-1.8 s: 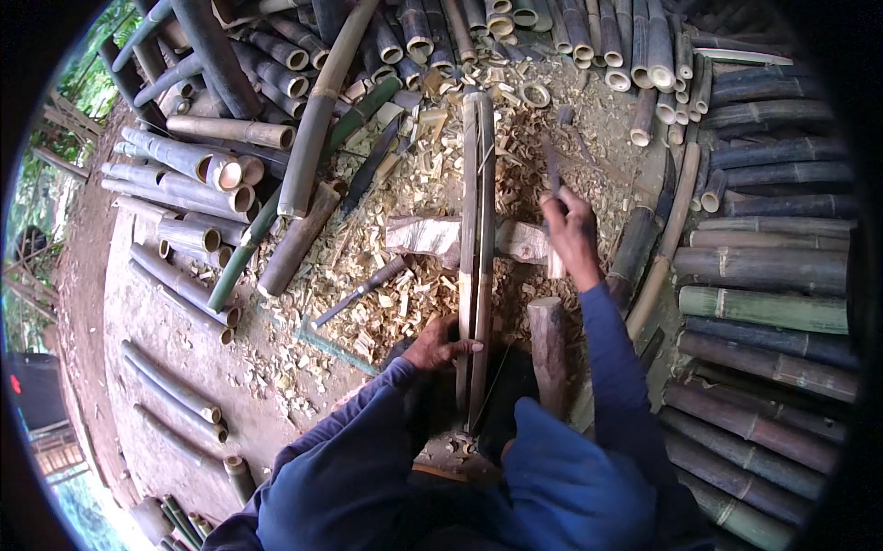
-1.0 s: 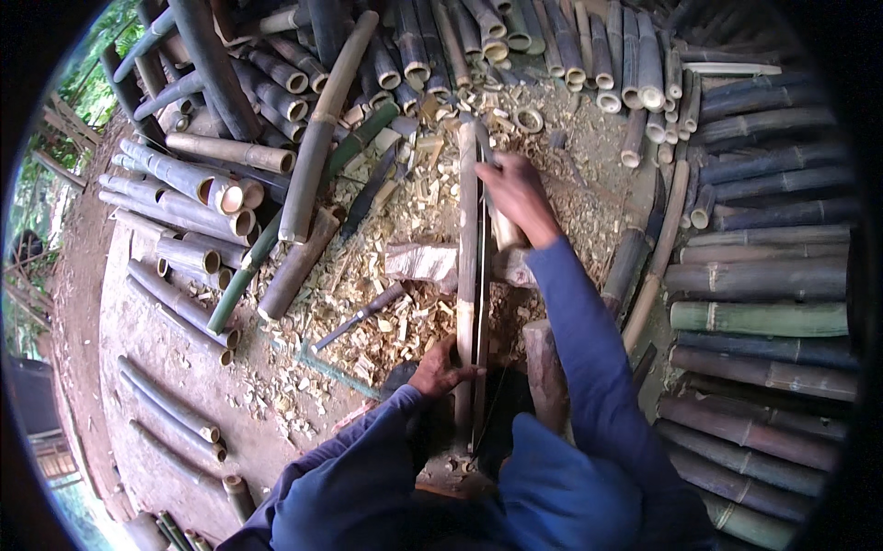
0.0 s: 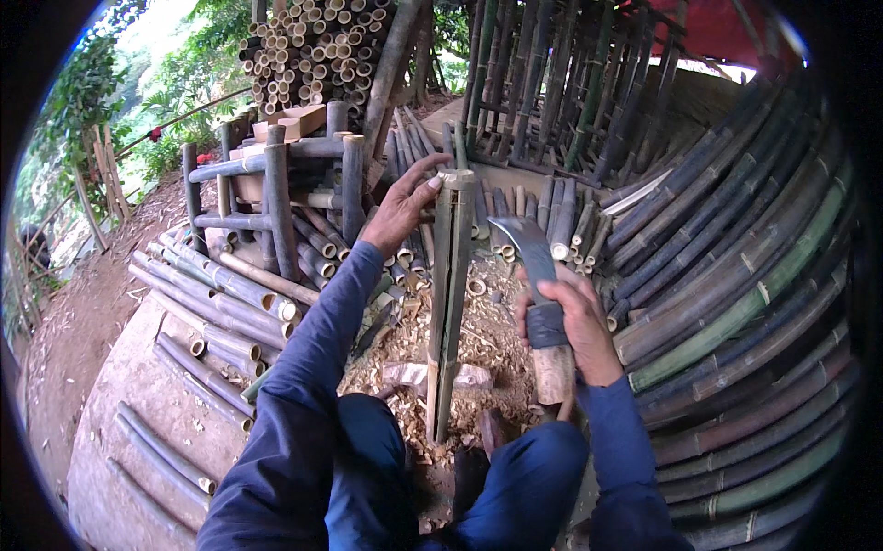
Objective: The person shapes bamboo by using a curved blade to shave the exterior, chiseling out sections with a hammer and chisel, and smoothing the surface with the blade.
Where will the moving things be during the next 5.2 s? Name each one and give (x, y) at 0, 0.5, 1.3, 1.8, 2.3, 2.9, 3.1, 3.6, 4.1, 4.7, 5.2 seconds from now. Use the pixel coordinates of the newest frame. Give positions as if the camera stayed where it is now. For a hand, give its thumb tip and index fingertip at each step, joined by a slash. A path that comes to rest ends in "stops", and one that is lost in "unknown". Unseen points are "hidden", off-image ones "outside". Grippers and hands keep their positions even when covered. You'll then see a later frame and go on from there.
slotted bamboo pole: (447, 310) (449, 326) (416, 317) (407, 328) (419, 317) (440, 327) (438, 328) (439, 329) (433, 326) (433, 326) (416, 328)
curved blade with wooden handle: (544, 306) (533, 311) (468, 393) (467, 435) (480, 444) (504, 285) (500, 278) (524, 273) (514, 289) (500, 258) (463, 338)
left hand: (440, 177)/(448, 162) (463, 207)/(454, 183) (399, 175)/(400, 165) (387, 176)/(391, 167) (395, 180)/(388, 171) (432, 191)/(426, 183) (432, 190)/(426, 177) (435, 190)/(429, 176) (428, 185)/(422, 171) (424, 183)/(417, 171) (388, 179)/(383, 173)
right hand: (546, 282)/(523, 272) (534, 281)/(509, 275) (467, 381)/(452, 385) (467, 434)/(458, 438) (493, 447)/(488, 450) (519, 295)/(495, 242) (518, 289)/(488, 235) (517, 273)/(500, 230) (511, 291)/(496, 243) (514, 273)/(475, 229) (484, 342)/(448, 313)

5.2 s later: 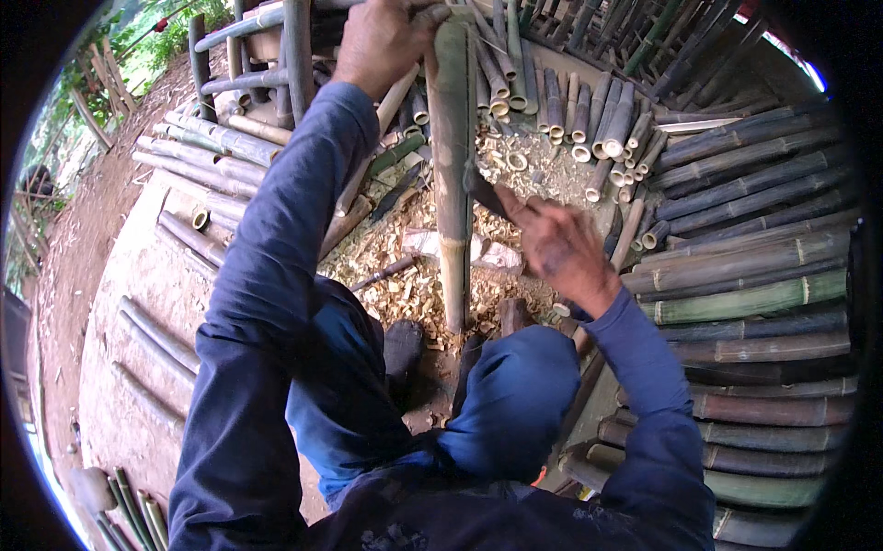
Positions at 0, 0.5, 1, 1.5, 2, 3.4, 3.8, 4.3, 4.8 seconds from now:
slotted bamboo pole: (453, 193) (419, 195) (416, 182) (456, 145) (624, 240) stops
curved blade with wooden handle: (513, 214) (467, 315) (532, 283) (530, 273) stops
whole grey-tan bamboo pole: (386, 113) (386, 113) (386, 113) (386, 113) (386, 113) (401, 135) (460, 127) (496, 189) (469, 204)
left hand: (442, 8)/(435, 4) (374, 11)/(378, 11) (397, 25)/(374, 8) outside (478, 266)/(485, 257) (393, 179)/(390, 180) (413, 199)/(403, 176) (418, 195)/(444, 170) (464, 248)/(468, 243)
right hand: (533, 223)/(498, 180) (479, 322)/(463, 294) (525, 290)/(537, 267) (458, 306)/(489, 267) (564, 317)/(581, 317) (530, 333)/(534, 343) (556, 282)/(582, 257) (553, 272)/(556, 218) (459, 285)/(467, 277)

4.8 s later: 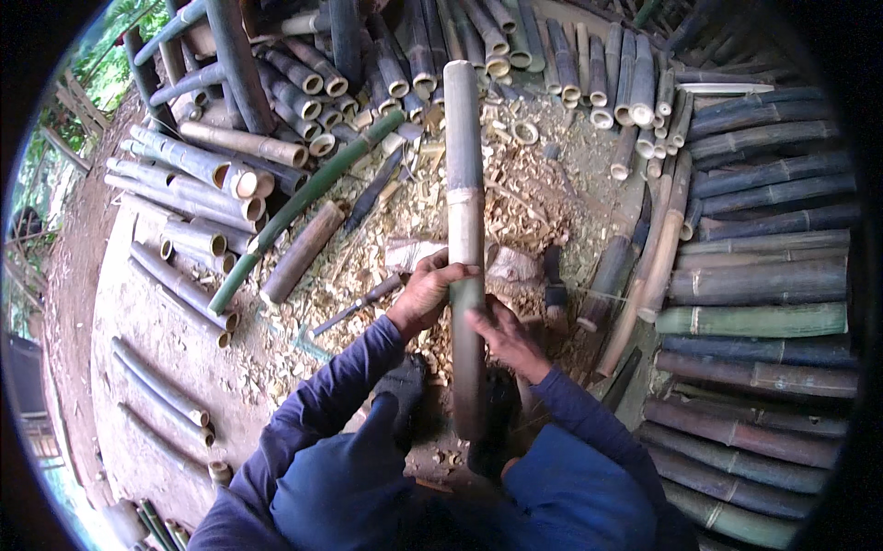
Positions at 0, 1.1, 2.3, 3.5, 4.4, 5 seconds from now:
whole grey-tan bamboo pole: (466, 248) (461, 283) (464, 286) (467, 287) (464, 279) (464, 279)
wooden club mallet: (533, 360) (533, 360) (530, 364) (528, 362) (530, 362) (550, 349)
chisel with wooden handle: (359, 304) (359, 304) (359, 304) (359, 304) (359, 304) (347, 266)
left hand: (469, 269)/(474, 255) (472, 339)/(458, 314) (464, 339)/(465, 328) (471, 320)/(462, 316) (445, 316)/(437, 293) (355, 246)/(346, 235)
right hand: (465, 319)/(475, 300) (602, 378)/(599, 377) (516, 385)/(552, 365) (515, 381)/(548, 362) (513, 388)/(551, 363) (535, 374)/(562, 351)

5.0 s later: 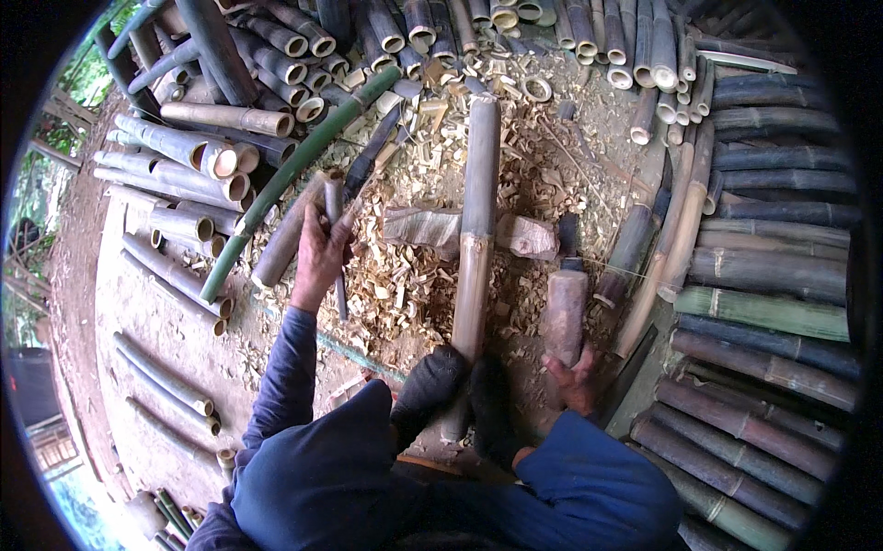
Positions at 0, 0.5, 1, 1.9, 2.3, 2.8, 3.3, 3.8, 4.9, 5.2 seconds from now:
wooden club mallet: (564, 328) (590, 273) (580, 299) (568, 295) (568, 294) (659, 242) outside outside hidden (536, 54)
chisel with wooden handle: (337, 245) (459, 143) (528, 145) (496, 158) (498, 157) (496, 162) (482, 152) (483, 152) (503, 158) (477, 161)
left hand: (346, 219)/(337, 206) (464, 102)/(472, 107) (560, 148)/(559, 132) (564, 149)/(541, 174) (564, 147)/(550, 170) (538, 158)/(532, 163) (528, 156)/(525, 151) (523, 155)/(529, 144) (513, 156)/(523, 145) (522, 151)/(519, 150)
right hand: (547, 353)/(575, 327) (590, 319)/(559, 295) (573, 337)/(559, 316) (565, 335)/(554, 313) (566, 335)/(554, 314) (639, 296)/(643, 259) (657, 34)/outside (672, 9)/outside unknown

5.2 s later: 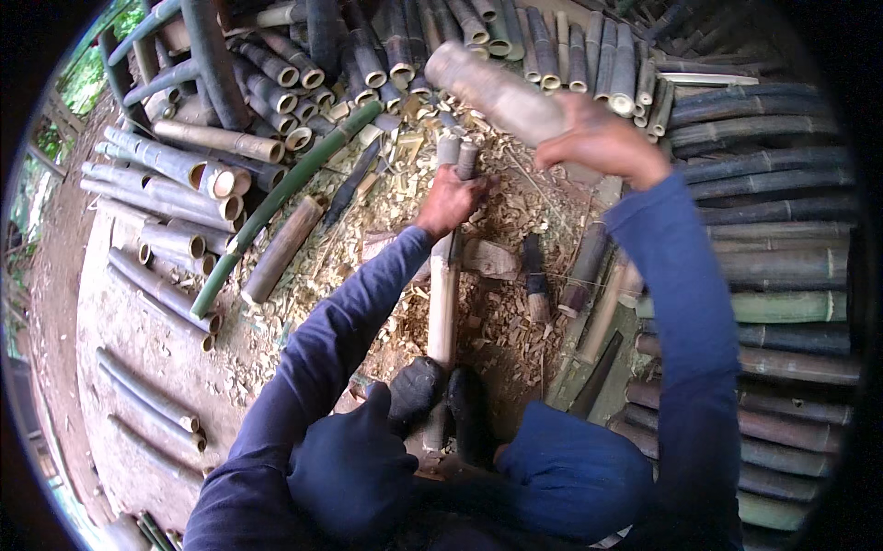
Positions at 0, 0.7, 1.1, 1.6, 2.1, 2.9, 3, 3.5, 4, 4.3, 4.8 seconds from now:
wooden club mallet: (513, 105) (622, 82) (627, 245) (615, 249) (594, 238) (614, 23) (512, 70) (537, 33) (630, 214) (631, 257) (627, 259)
chisel with wooden handle: (461, 193) (473, 202) (464, 350) (496, 132) (493, 133) (471, 133) (473, 134) (473, 130) (463, 159) (502, 141) (519, 210)
left hand: (499, 184)/(496, 183) (494, 192)/(485, 199) (475, 358)/(489, 340) (540, 120)/(534, 131) (533, 128)/(515, 140) (497, 123)/(499, 128) (497, 122)/(498, 128) (499, 122)/(500, 129) (473, 157)/(480, 163) (536, 135)/(525, 135) (563, 209)/(559, 216)
right hand: (547, 154)/(566, 109) (620, 144)/(628, 100) (611, 289)/(614, 266) (602, 295)/(605, 276) (585, 287)/(594, 260) (566, 78)/(599, 41) (552, 114)/(582, 62) (554, 94)/(571, 52) (621, 277)/(637, 241) (615, 296)/(619, 282) (614, 304)/(616, 288)

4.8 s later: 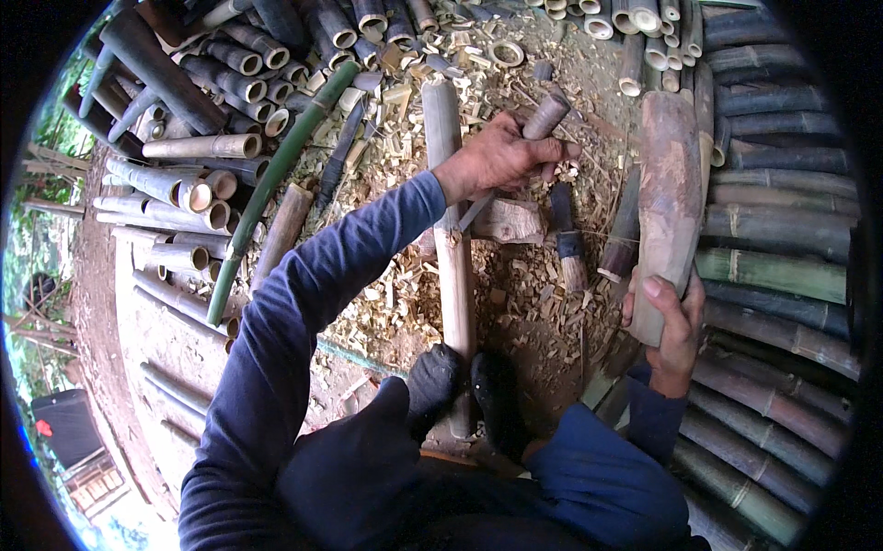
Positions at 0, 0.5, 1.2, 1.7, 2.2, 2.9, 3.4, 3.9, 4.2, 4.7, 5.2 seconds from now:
wooden club mallet: (668, 214) (669, 213) (567, 64) (587, 45) (574, 46) (714, 27) (611, 112) (665, 179) (655, 177) (683, 156) (660, 23)
chisel with wooden handle: (516, 158) (518, 162) (497, 167) (494, 154) (501, 156) (496, 159) (507, 209) (506, 95) (501, 97) (498, 97) (491, 96)
left hand: (574, 150)/(572, 160) (574, 157)/(570, 163) (544, 155)/(548, 160) (541, 147)/(543, 156) (527, 160)/(543, 155) (523, 176)/(539, 170) (511, 245)/(525, 224) (570, 85)/(541, 113) (559, 90)/(538, 115) (559, 92)/(523, 117) (548, 91)/(524, 115)
right hand: (653, 279)/(657, 251) (653, 278)/(657, 246) (636, 159)/(661, 102) (629, 124)/(663, 65) (597, 136)/(631, 68) (729, 84)/(724, 47) (620, 198)/(632, 140) (655, 238)/(660, 216) (648, 234)/(651, 212) (686, 215)/(697, 192) (662, 80)/(664, 53)

